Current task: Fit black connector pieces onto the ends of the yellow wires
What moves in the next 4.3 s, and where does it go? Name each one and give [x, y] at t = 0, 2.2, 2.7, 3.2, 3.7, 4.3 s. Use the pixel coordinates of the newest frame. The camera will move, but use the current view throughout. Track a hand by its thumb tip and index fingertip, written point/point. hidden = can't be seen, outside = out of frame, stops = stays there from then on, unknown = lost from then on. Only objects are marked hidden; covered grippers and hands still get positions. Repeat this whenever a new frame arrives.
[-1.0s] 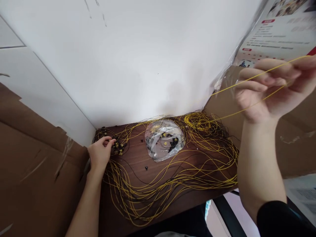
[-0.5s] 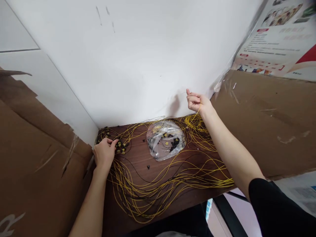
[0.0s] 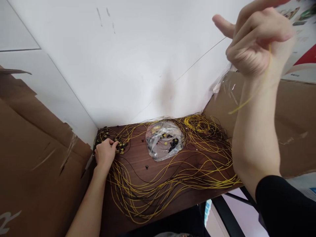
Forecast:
thin black wire: [135, 173] [135, 173] [135, 173] [135, 173] [135, 173] [140, 178]
left hand: [117, 142]/[115, 146] [124, 146]/[127, 142] [121, 147]/[127, 142] stops

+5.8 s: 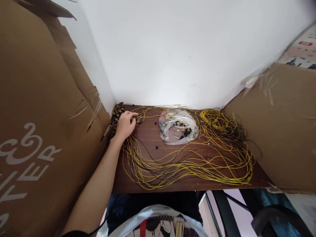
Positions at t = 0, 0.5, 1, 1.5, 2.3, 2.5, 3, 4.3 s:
thin black wire: [149, 153] [149, 153] [149, 153] [165, 149] [171, 150] [170, 150] [158, 149] [158, 138]
left hand: [134, 119]/[139, 115] [136, 120]/[140, 117] [142, 120]/[146, 119] [160, 134]/[165, 135] [159, 146]/[159, 146] [153, 140]/[154, 141] [147, 137]/[147, 138] [131, 130]/[137, 124]

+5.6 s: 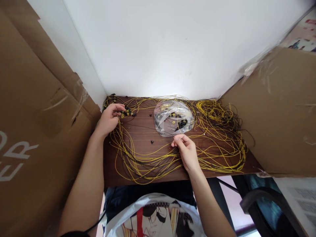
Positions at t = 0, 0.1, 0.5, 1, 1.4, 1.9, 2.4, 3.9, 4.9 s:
left hand: [118, 120]/[125, 112] [118, 118]/[124, 111] [119, 119]/[127, 116] [122, 123]/[128, 123] [123, 123]/[125, 124] [124, 125]/[127, 125] [123, 126]/[126, 125] [125, 122]/[125, 124] [125, 126]/[127, 126]
right hand: [175, 137]/[174, 139] [176, 137]/[175, 139] [177, 137]/[176, 139] [181, 135]/[181, 139] [180, 136]/[180, 140] [182, 135]/[182, 138] stops

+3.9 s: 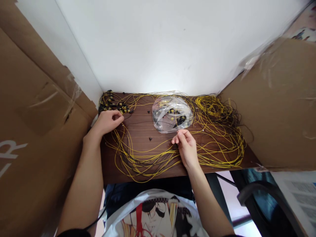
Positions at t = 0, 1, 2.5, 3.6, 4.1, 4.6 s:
thin black wire: [150, 122] [150, 124] [155, 125] [160, 134] [165, 119] [181, 131]
left hand: [122, 119]/[122, 121] [122, 123]/[124, 123] [127, 116]/[129, 117] [150, 113]/[152, 121] [136, 109]/[140, 110] [180, 129]/[178, 132]
right hand: [179, 132]/[178, 134] [181, 131]/[181, 135] [188, 132]/[187, 133] [166, 143]/[163, 143] [196, 129]/[194, 131] [184, 134]/[182, 134]

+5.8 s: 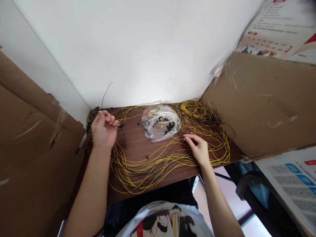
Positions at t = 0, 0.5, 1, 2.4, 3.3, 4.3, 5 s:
thin black wire: [124, 136] [133, 118] [151, 115] [149, 129] [145, 127] [146, 131] [148, 135]
small black connector: hidden hidden hidden hidden [158, 124] [149, 128] [151, 131]
left hand: [104, 106]/[108, 114] [117, 114]/[120, 118] [136, 120]/[137, 116] [146, 130]/[151, 129] [145, 130]/[144, 125] [152, 131]/[148, 130] [152, 133]/[155, 131]
right hand: [187, 137]/[184, 136] [216, 129]/[213, 129] [176, 116]/[177, 115] [155, 128]/[151, 125] [158, 126]/[157, 126] [160, 127]/[153, 126] [154, 133]/[151, 118]

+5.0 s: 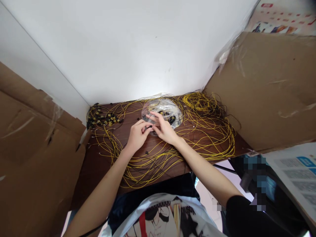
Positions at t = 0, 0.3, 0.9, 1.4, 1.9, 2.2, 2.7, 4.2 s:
right hand: [154, 127]/[149, 113] [151, 125]/[152, 126] [155, 122]/[155, 123] [154, 125]/[154, 127] [154, 126]/[155, 128] [155, 127]/[155, 128] [153, 127]/[153, 128] [153, 127]/[151, 125]

